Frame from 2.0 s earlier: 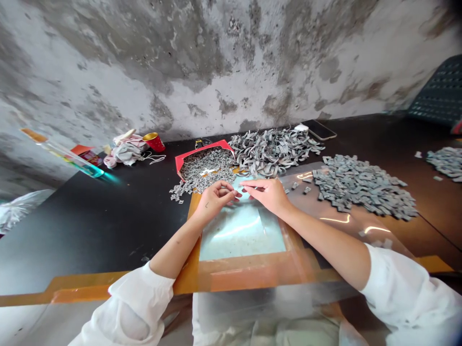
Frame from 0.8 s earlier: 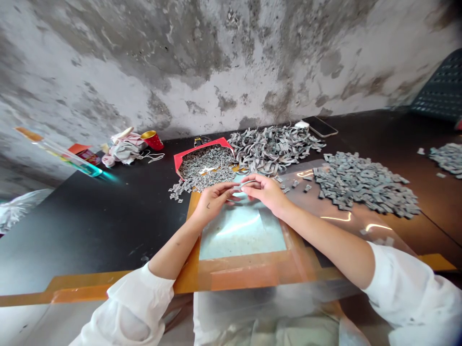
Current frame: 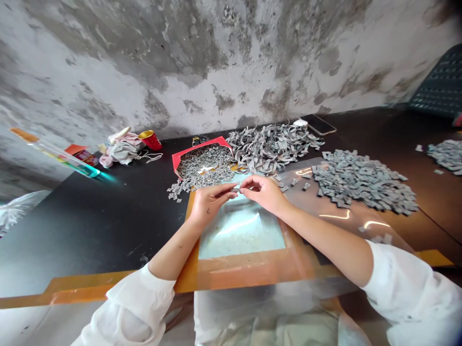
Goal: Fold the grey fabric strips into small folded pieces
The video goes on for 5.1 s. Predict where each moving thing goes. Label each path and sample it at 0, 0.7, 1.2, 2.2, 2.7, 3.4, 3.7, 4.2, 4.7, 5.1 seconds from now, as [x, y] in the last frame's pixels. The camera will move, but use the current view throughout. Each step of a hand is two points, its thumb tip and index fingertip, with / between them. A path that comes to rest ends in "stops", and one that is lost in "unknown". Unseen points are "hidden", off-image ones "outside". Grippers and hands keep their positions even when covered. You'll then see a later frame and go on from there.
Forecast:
left hand: [236, 194]/[236, 185] [238, 198]/[243, 189] [237, 198]/[243, 190] [238, 200]/[245, 191] [239, 199]/[242, 190] [241, 197]/[239, 183] [237, 190]/[233, 177] [230, 189]/[232, 184] [234, 192]/[233, 195] [237, 193]/[232, 191]

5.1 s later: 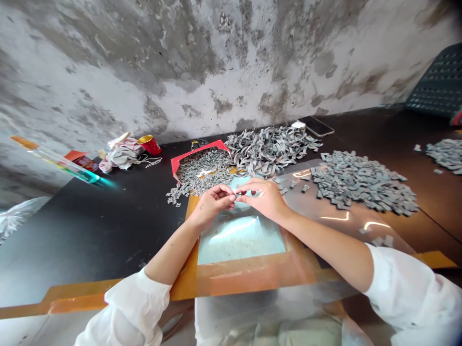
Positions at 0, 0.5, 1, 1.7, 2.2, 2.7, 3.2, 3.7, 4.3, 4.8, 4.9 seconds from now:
right hand: [237, 198]/[234, 193] [236, 201]/[235, 194] [236, 203]/[236, 196] [238, 201]/[234, 203] [239, 198]/[236, 192] [240, 193]/[244, 185] [237, 199]/[236, 197] stops

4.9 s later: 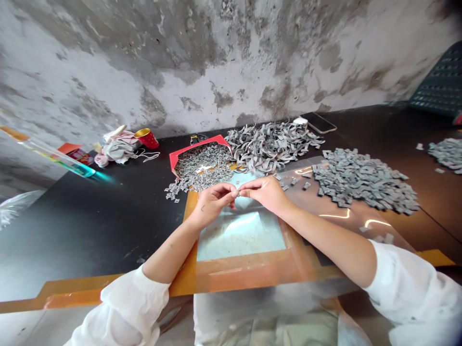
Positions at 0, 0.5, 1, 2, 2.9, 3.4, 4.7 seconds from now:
left hand: [237, 193]/[236, 195] [234, 189]/[229, 183] [236, 193]/[230, 180] [239, 194]/[238, 191] [238, 193]/[234, 193] [233, 196]/[233, 192] [215, 185]/[217, 181]
right hand: [238, 194]/[237, 191] [243, 187]/[240, 171] [240, 195]/[240, 180] [244, 190]/[249, 183] [241, 189]/[241, 182] [238, 193]/[236, 192] [245, 194]/[233, 190]

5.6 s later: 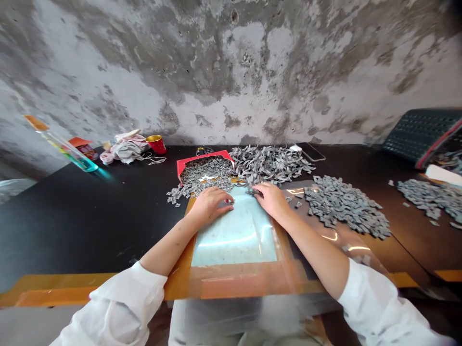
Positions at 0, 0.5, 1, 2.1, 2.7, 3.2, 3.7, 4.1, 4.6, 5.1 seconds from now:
grey fabric strip: [251, 191] [250, 188] [252, 189] [239, 204] [240, 206] [239, 206] [237, 205] [238, 206] [237, 202] [238, 205]
left hand: [234, 208]/[234, 202] [233, 205]/[233, 204] [228, 200]/[230, 196] [235, 207]/[237, 203] [238, 208]/[239, 205] [240, 206]/[238, 200] [238, 205]/[233, 199] [237, 205]/[237, 198] [233, 200]/[232, 199] [238, 206]/[234, 203]
right hand: [256, 194]/[251, 189] [252, 189]/[252, 189] [252, 191]/[250, 183] [243, 204]/[241, 190] [244, 207]/[238, 192] [242, 207]/[238, 193] [238, 210]/[235, 201] [239, 208]/[236, 206] [241, 206]/[237, 203] [239, 206]/[236, 201]

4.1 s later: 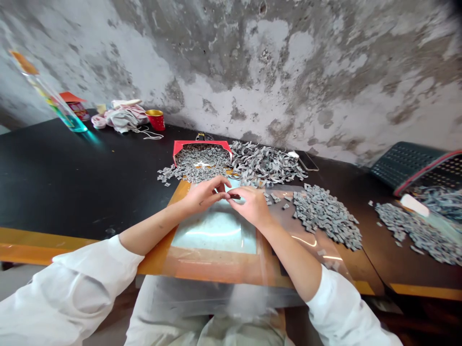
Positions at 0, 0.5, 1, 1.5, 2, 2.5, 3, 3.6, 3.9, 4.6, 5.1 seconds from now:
right hand: [229, 198]/[226, 196] [231, 196]/[228, 193] [229, 197]/[228, 191] [228, 198]/[226, 194] [228, 198]/[227, 193] [227, 197]/[226, 193] [231, 194]/[229, 191] [231, 195]/[228, 191] [232, 193]/[234, 185] [236, 190]/[234, 187] [232, 194]/[232, 186]

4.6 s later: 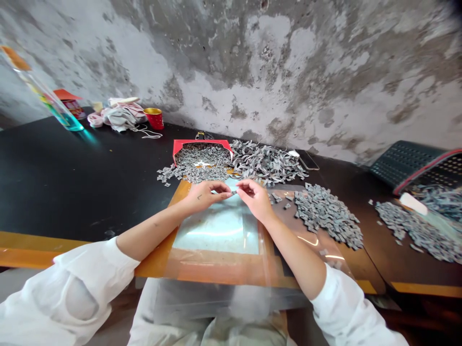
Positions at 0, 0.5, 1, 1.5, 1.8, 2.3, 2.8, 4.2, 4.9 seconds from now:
left hand: [231, 195]/[230, 195] [233, 199]/[233, 191] [232, 201]/[234, 195] [231, 196]/[226, 186] [230, 189]/[230, 188] [232, 192]/[228, 193] [230, 190]/[228, 192] [233, 193]/[230, 189] [233, 192]/[232, 193]
right hand: [237, 190]/[236, 187] [234, 194]/[234, 186] [235, 197]/[237, 187] [231, 197]/[228, 193] [234, 192]/[231, 188] [232, 194]/[228, 190] [233, 193]/[229, 188] stops

